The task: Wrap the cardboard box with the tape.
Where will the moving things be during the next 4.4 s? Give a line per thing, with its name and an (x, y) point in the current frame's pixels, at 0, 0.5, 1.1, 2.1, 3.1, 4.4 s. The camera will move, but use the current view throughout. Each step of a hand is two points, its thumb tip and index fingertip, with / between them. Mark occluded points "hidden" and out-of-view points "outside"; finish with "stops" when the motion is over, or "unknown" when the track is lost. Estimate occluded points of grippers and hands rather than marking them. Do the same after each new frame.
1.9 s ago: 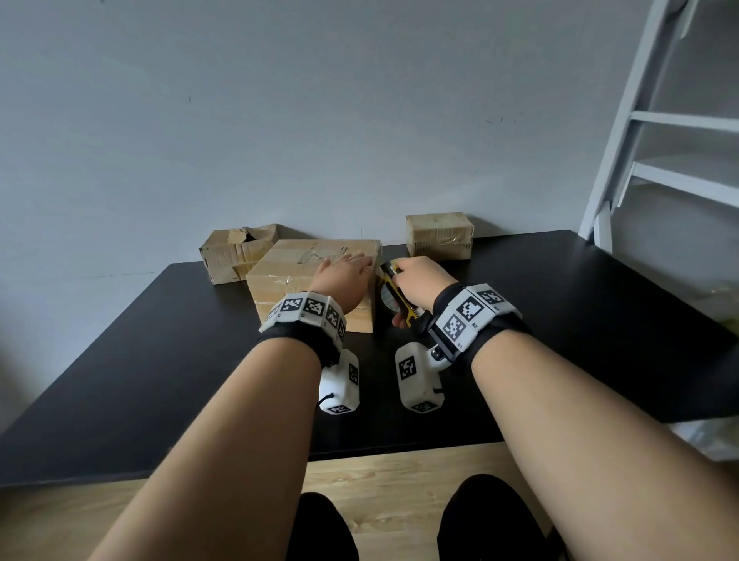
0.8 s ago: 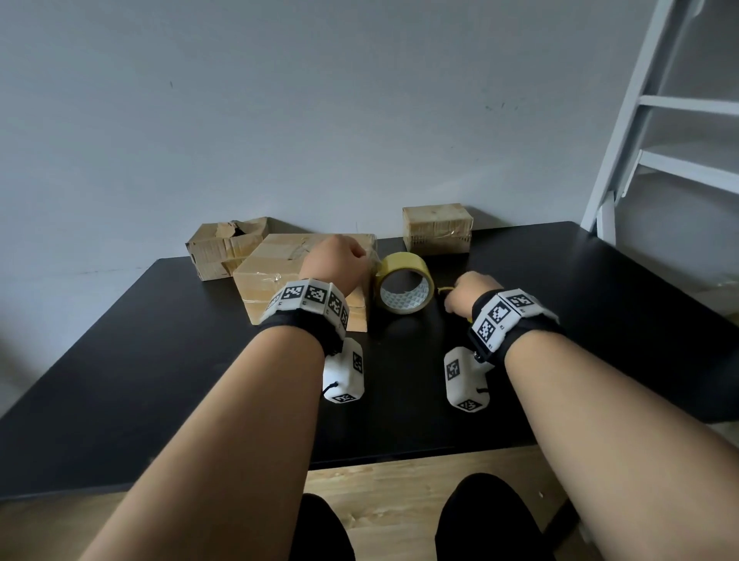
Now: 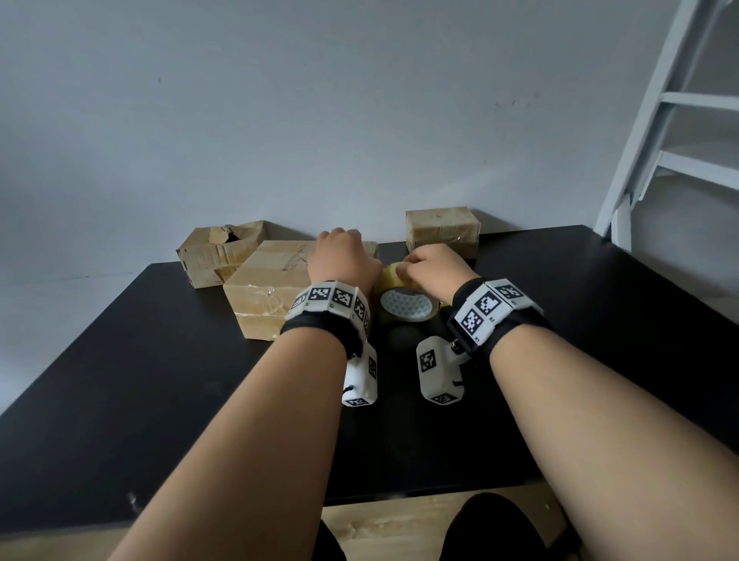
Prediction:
large cardboard box: (298, 287) (298, 287) (298, 287) (300, 292) (327, 282) (326, 286)
yellowish tape roll: (408, 294) (404, 271) (446, 291) (434, 296) (434, 296) (413, 241)
left hand: (366, 259)/(358, 254) (369, 258)/(358, 253) (364, 262)/(356, 251) (327, 265)/(328, 249) (374, 272)/(336, 240) (394, 226)/(382, 214)
right hand: (397, 267)/(398, 270) (408, 267)/(402, 260) (446, 278)/(441, 279) (357, 267)/(356, 285) (418, 257)/(405, 254) (438, 252)/(417, 239)

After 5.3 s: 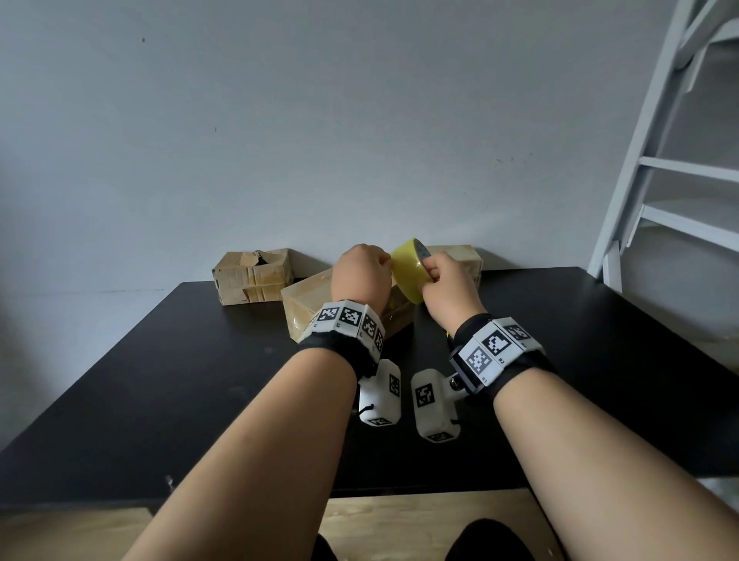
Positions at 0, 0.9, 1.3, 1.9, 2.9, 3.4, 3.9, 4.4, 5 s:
left hand: (386, 256)/(389, 262) (389, 257)/(386, 262) (386, 255)/(392, 258) (378, 257)/(376, 259) (405, 265)/(406, 257) (411, 280)/(419, 268) (413, 275)/(424, 267) (407, 269)/(419, 276) (400, 270)/(416, 274)
right hand: (430, 281)/(418, 262) (427, 287)/(411, 268) (430, 278)/(418, 263) (425, 278)/(414, 263) (423, 277)/(436, 255) (443, 285)/(427, 261) (440, 270)/(441, 261) (442, 262)/(437, 271) (429, 271)/(434, 278)

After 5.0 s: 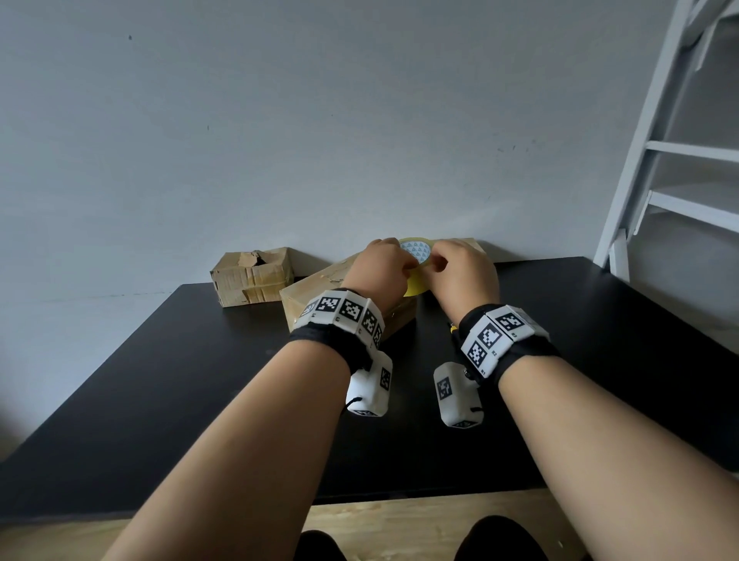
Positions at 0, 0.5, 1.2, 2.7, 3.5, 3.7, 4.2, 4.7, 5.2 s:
yellowish tape roll: (415, 266) (418, 242) (427, 251) (414, 302) (407, 296) (433, 317) (420, 314) (449, 338) (441, 318)
left hand: (401, 267)/(417, 270) (399, 247)/(409, 241) (399, 240)/(401, 235) (391, 260)/(391, 258) (377, 261)/(380, 258) (376, 255)/(379, 254) (349, 253)/(350, 250) (339, 252)/(337, 242) (336, 246)/(344, 242)
right hand: (431, 267)/(436, 274) (444, 253)/(447, 247) (420, 263)/(423, 264) (403, 276)/(417, 279) (399, 288)/(406, 284) (413, 294)/(425, 305) (414, 267)/(426, 294) (421, 302)/(447, 316) (410, 276)/(444, 296)

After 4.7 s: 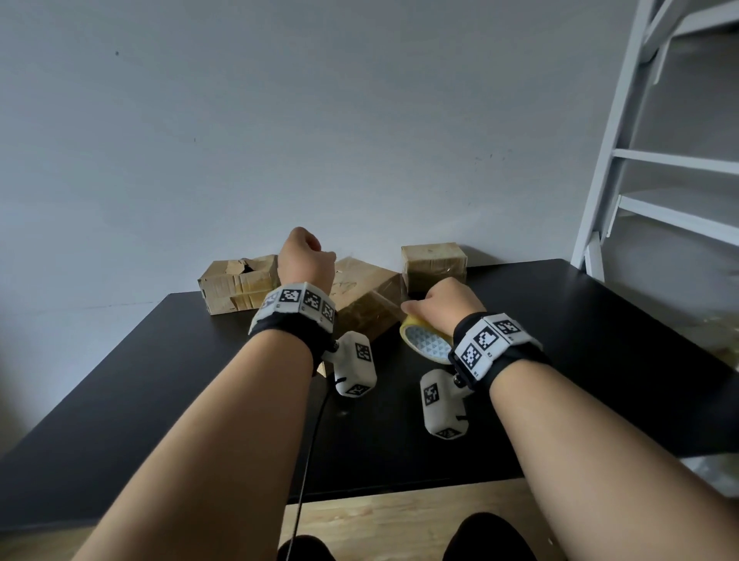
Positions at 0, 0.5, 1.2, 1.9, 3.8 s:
yellowish tape roll: (430, 338) (422, 319) (382, 280) (372, 274) (407, 319)
left hand: (323, 257)/(321, 248) (320, 252)/(328, 248) (300, 259)/(309, 252) (330, 274)/(317, 275) (327, 279)/(324, 276)
right hand: (403, 304)/(428, 317) (392, 279)/(424, 298) (378, 251)/(382, 253) (374, 245)/(374, 244) (396, 293)/(399, 298)

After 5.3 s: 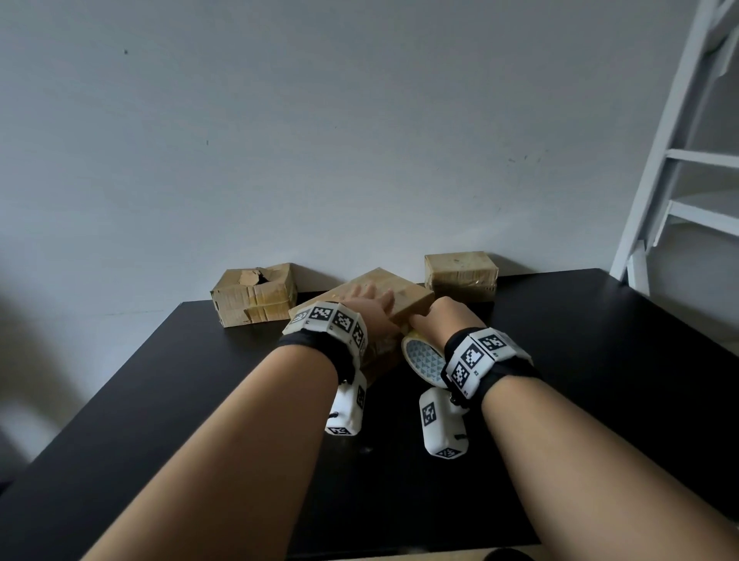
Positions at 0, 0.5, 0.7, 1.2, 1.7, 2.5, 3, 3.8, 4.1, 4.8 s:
large cardboard box: (361, 318) (361, 320) (365, 309) (365, 305) (358, 299) (360, 296) (357, 297) (357, 298) (364, 313) (350, 301)
yellowish tape roll: (428, 357) (429, 317) (425, 292) (439, 320) (431, 297) (426, 335) (403, 336) (409, 341) (432, 333) (390, 284)
left hand: (398, 328)/(388, 287) (384, 311)/(370, 300) (382, 294)/(374, 294) (375, 286)/(364, 295) (361, 273)/(354, 270) (356, 281)/(365, 258) (369, 272)/(371, 255) (377, 306)/(374, 259) (384, 307)/(378, 269) (343, 268)/(346, 262)
right hand: (417, 319)/(427, 331) (414, 272)/(433, 291) (417, 251)/(437, 270) (420, 275)/(443, 298) (424, 253)/(445, 278) (415, 296)/(425, 313) (399, 298)/(409, 316) (403, 303)/(413, 317) (420, 290)/(436, 309) (391, 259)/(415, 274)

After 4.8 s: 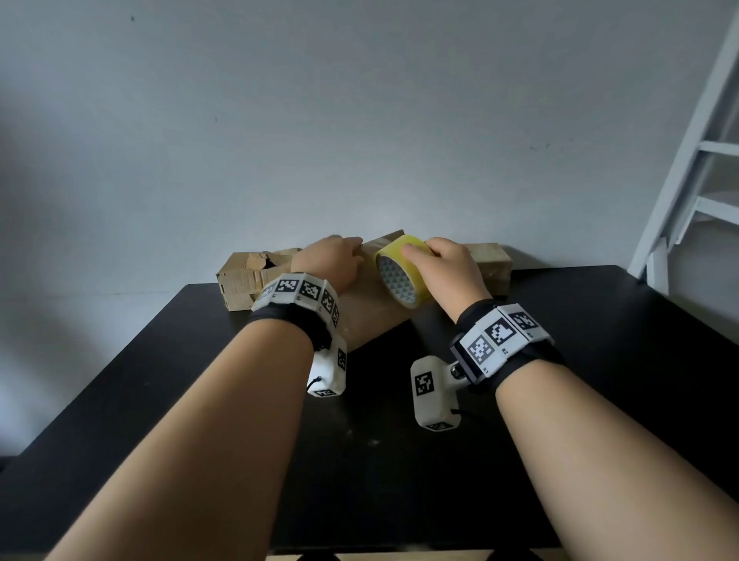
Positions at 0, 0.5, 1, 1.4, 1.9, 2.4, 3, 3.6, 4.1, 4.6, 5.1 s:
large cardboard box: (360, 289) (353, 286) (353, 283) (356, 285) (360, 290) (361, 302) (368, 300) (375, 296) (374, 279) (370, 279) (377, 286)
yellowish tape roll: (404, 272) (417, 314) (412, 310) (417, 349) (408, 350) (405, 346) (425, 347) (442, 291) (429, 315) (415, 292) (429, 277)
left hand: (354, 254)/(357, 248) (353, 264)/(360, 229) (348, 266)/(364, 235) (347, 270)/(360, 239) (352, 267)/(370, 248) (364, 322)/(373, 273) (383, 311)/(387, 272) (383, 282)/(386, 257) (369, 263)/(379, 249) (368, 259)/(376, 232) (382, 307)/(384, 239)
right hand: (406, 246)/(430, 263) (397, 278)/(423, 289) (408, 270)/(420, 299) (406, 314)/(417, 328) (403, 312)/(414, 331) (399, 309)/(408, 322) (420, 305)/(433, 331) (436, 240)/(457, 267) (418, 270)/(430, 295) (410, 246)/(435, 271) (422, 226)/(438, 252)

